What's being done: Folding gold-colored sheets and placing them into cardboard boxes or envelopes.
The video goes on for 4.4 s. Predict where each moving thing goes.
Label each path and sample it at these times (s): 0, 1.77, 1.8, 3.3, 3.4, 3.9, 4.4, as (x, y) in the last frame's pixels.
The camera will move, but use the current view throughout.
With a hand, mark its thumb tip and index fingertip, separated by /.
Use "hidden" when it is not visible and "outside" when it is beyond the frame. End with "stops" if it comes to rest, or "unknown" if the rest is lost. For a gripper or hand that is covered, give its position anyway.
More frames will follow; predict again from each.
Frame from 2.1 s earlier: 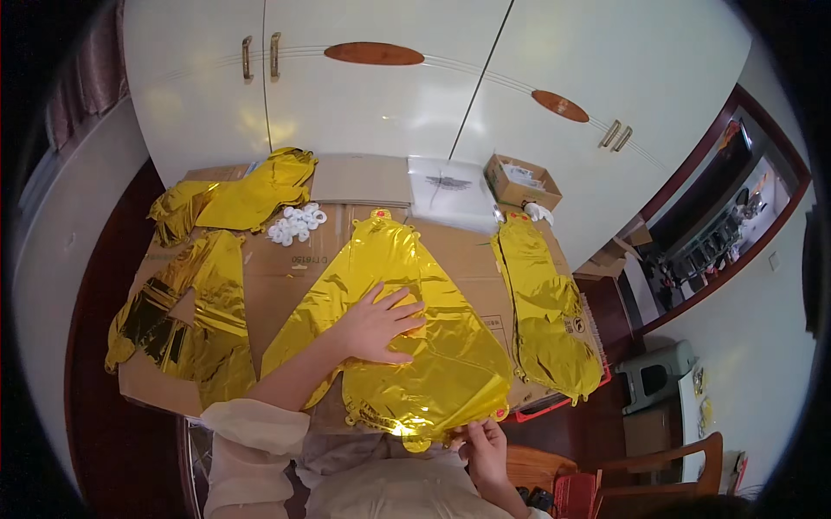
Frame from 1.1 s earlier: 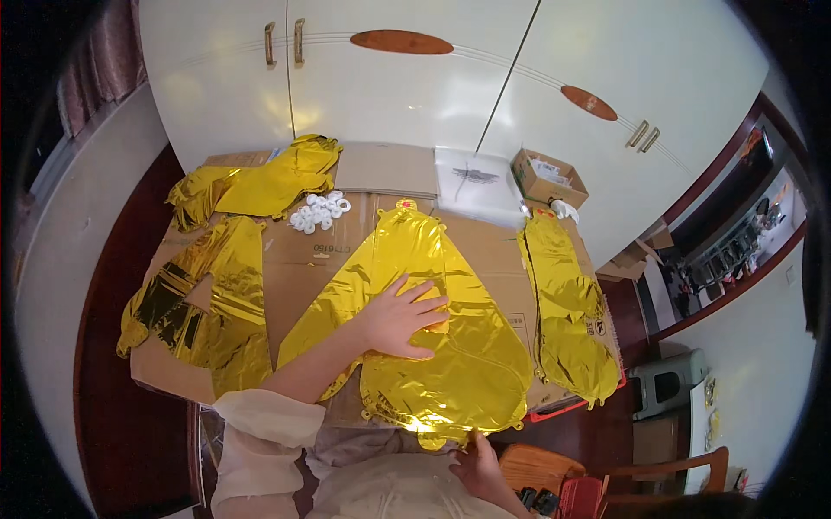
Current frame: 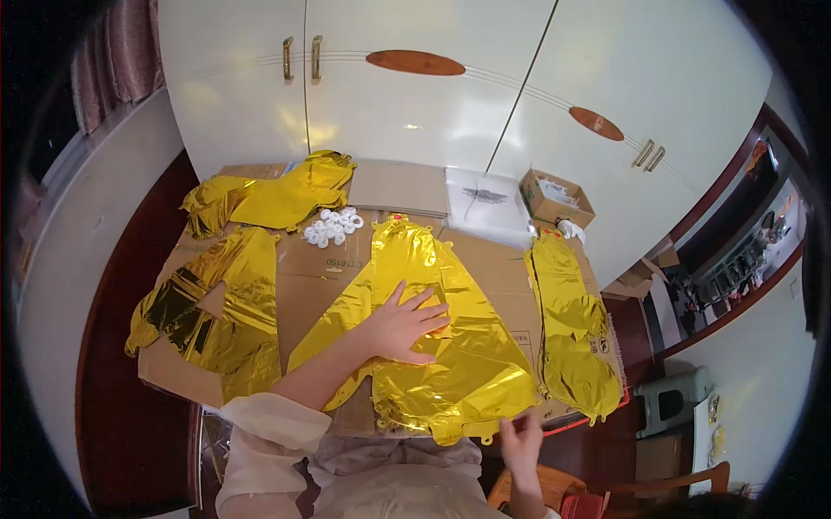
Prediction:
right hand: (499, 418)/(513, 409) (416, 426)/(409, 407) (416, 426)/(409, 407) (412, 427)/(410, 413) (409, 427)/(410, 413) (408, 428)/(409, 415) (448, 357)/(449, 335)

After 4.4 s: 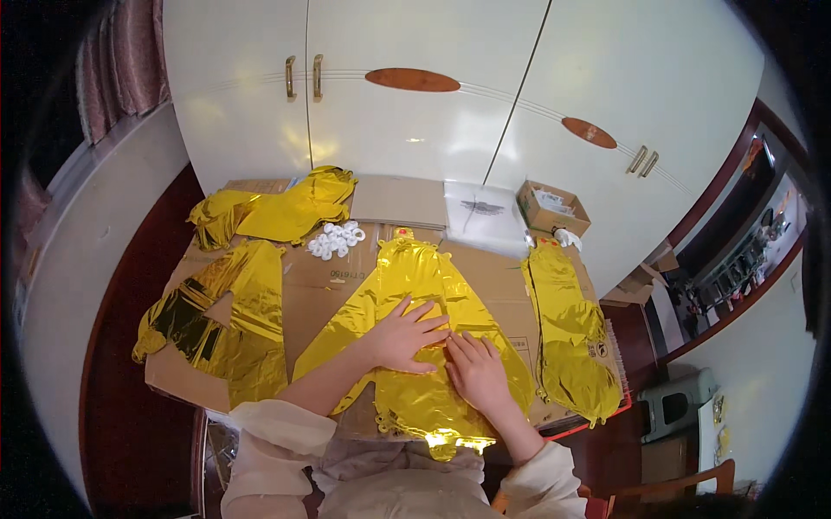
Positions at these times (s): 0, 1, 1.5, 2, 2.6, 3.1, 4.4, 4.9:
left hand: (431, 369)/(447, 330) (436, 350)/(439, 300) stops
right hand: (449, 365)/(450, 344) (468, 373)/(476, 355) (505, 418)/(525, 415) (412, 418)/(419, 409) (384, 423)/(385, 410) (411, 423)/(408, 406) (433, 414)/(429, 392) (434, 424)/(424, 393)

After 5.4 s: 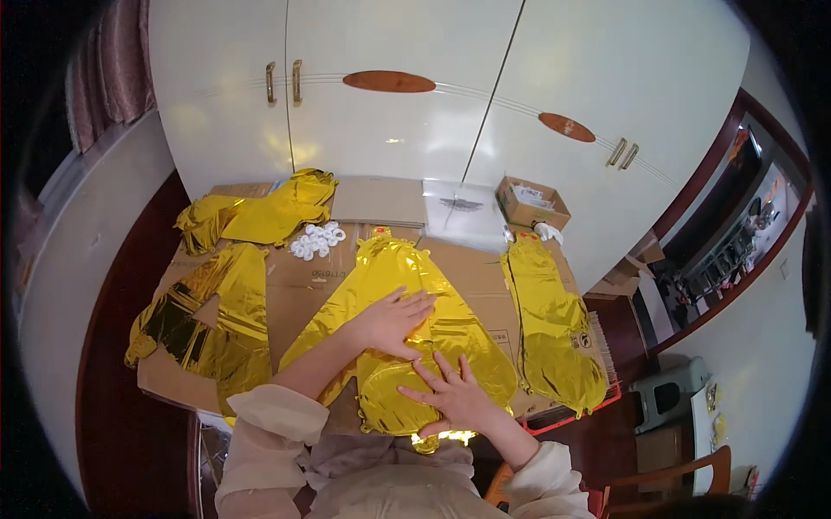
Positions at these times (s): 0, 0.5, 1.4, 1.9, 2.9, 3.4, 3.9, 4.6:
left hand: (417, 355)/(431, 305) (423, 366)/(438, 316) (424, 372)/(438, 317) (426, 367)/(438, 318) (422, 376)/(438, 317) unknown
right hand: (421, 438)/(400, 390) (420, 439)/(400, 393) (442, 436)/(445, 432) (413, 444)/(417, 433) (434, 398)/(431, 378) (434, 406)/(430, 364) (438, 418)/(435, 391) (448, 435)/(440, 430)

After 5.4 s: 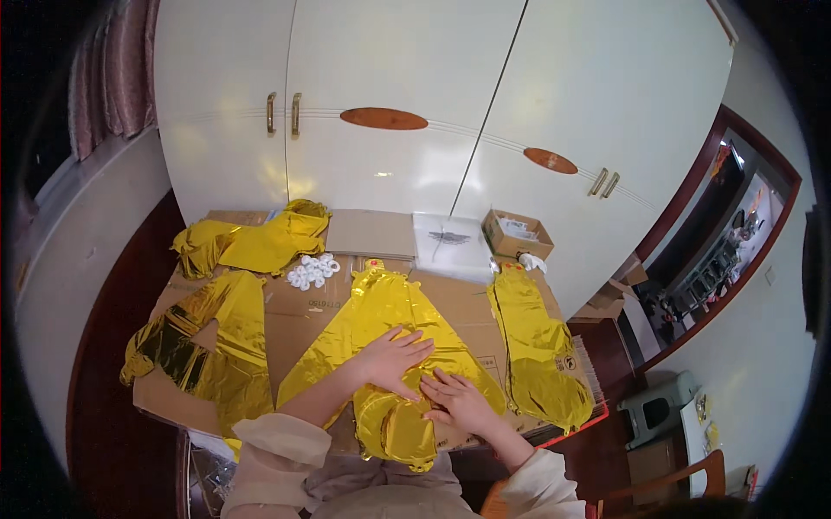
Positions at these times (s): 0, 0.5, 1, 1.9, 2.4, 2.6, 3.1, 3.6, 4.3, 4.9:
right hand: (426, 416)/(422, 385) (444, 416)/(448, 379) (471, 419)/(488, 385) (404, 434)/(407, 400) (426, 405)/(428, 377) (426, 408)/(426, 380) (419, 412)/(420, 384) stops

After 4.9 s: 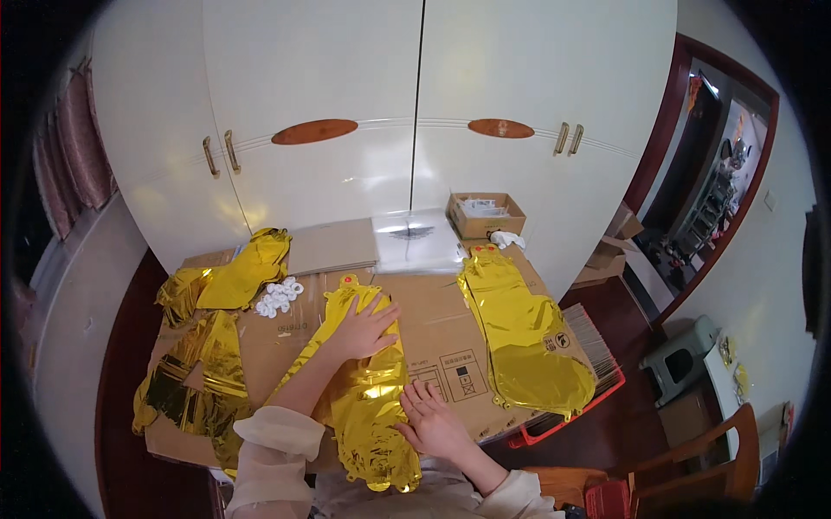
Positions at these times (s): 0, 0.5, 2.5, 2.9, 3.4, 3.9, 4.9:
left hand: (398, 340)/(396, 309) (395, 327)/(395, 303) (403, 363)/(402, 309) unknown
right hand: (398, 423)/(405, 394) (400, 417)/(407, 387) (412, 406)/(404, 381) (417, 412)/(407, 390) (413, 412)/(409, 382) (412, 425)/(411, 385) (410, 405)/(410, 377)

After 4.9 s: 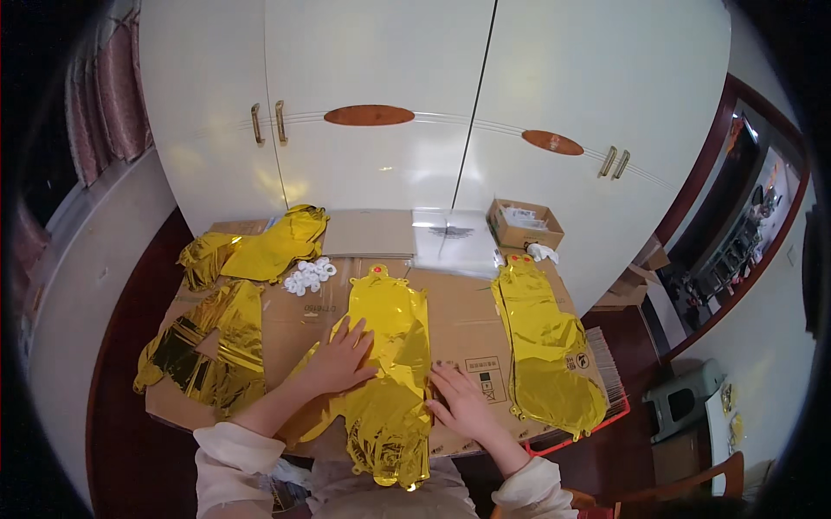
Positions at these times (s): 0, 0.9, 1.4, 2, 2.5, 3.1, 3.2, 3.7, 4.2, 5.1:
left hand: (375, 370)/(367, 332) (350, 396)/(338, 354) (356, 391)/(347, 349) (401, 350)/(410, 322) (403, 353)/(408, 324) (407, 368)/(412, 313) (406, 372)/(412, 312) stops
right hand: (427, 404)/(431, 375) (413, 379)/(417, 348) (416, 382)/(420, 349) (417, 418)/(419, 389) (416, 419)/(418, 390) (416, 419)/(418, 390) (416, 419)/(418, 391) (417, 347)/(416, 336) (420, 346)/(414, 333) (447, 423)/(433, 419)

